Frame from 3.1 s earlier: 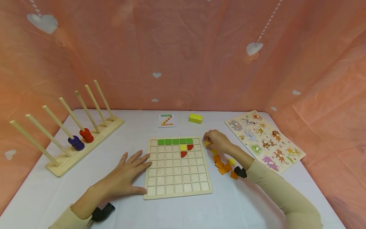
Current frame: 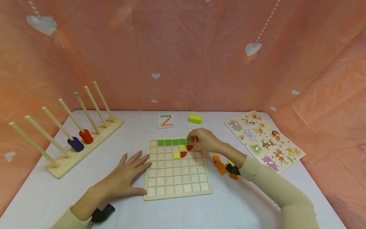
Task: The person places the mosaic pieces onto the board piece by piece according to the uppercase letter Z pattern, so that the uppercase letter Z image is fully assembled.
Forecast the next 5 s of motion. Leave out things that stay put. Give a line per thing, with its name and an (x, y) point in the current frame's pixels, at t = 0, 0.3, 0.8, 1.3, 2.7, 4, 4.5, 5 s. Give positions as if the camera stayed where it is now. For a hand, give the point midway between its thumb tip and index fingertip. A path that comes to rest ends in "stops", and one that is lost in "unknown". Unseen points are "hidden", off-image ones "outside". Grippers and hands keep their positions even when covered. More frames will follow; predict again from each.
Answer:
red quarter-circle tile: hidden (214, 145) (214, 145) (215, 145) (178, 161) stops
right hand: (187, 145) (209, 150) (214, 147) (212, 148) (175, 161) (173, 165) (176, 161) (211, 150)

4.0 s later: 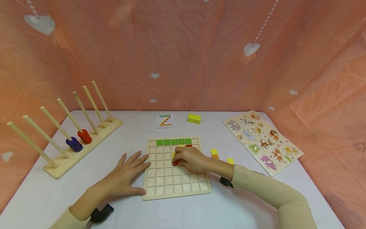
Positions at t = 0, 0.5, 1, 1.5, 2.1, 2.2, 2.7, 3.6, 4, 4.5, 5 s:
yellow square tile: (214, 151) (214, 151) (214, 151) (213, 150) (199, 147) (191, 149) (167, 161) stops
right hand: (172, 164) (175, 161) (210, 149) (210, 152) (197, 147) (189, 148) (163, 161) (163, 164) (183, 155) (215, 161) (213, 166)

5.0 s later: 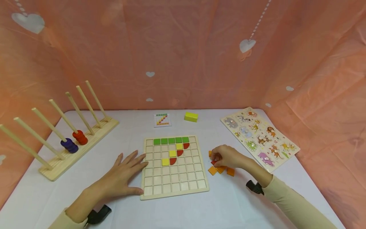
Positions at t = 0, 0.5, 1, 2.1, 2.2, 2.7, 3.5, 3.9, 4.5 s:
red quarter-circle tile: (214, 162) (214, 162) (198, 159) (167, 167) (167, 167) (167, 168) (165, 171) stops
right hand: (211, 164) (210, 165) (193, 162) (162, 171) (162, 171) (162, 171) (163, 168) (165, 178) (181, 170)

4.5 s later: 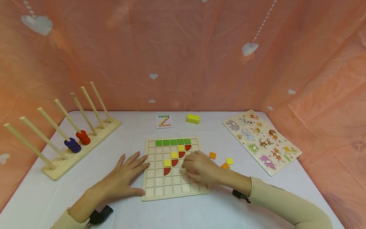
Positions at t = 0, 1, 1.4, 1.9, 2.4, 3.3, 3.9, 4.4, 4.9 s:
yellow square tile: (229, 161) (216, 153) (168, 165) (158, 172) stops
orange square tile: (213, 155) (213, 155) (213, 155) (213, 155) (213, 155) (213, 155) (213, 155) (212, 155) (198, 154)
right hand: (183, 172) (213, 155) (165, 164) (154, 171) (153, 173) (177, 155) (212, 155) (209, 156) (195, 155)

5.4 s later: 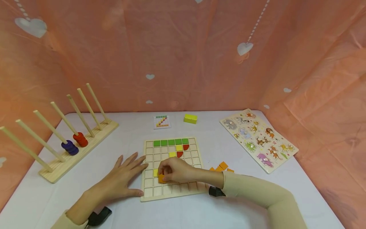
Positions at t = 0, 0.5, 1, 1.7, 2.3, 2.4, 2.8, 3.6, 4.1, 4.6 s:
orange square tile: (212, 169) (212, 169) (212, 169) (212, 169) (211, 171) (212, 170) (213, 171) (168, 179) stops
right hand: (159, 178) (153, 182) (155, 181) (160, 178) (208, 171) (208, 173) (210, 173) (165, 179) (163, 180) (166, 180)

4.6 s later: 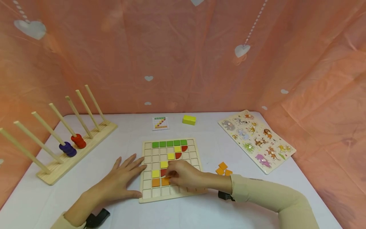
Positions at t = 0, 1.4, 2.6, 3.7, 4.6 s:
orange square tile: (220, 171) (218, 170) (173, 181) stops
right hand: (164, 182) (216, 173) (169, 180) (223, 168) (221, 167)

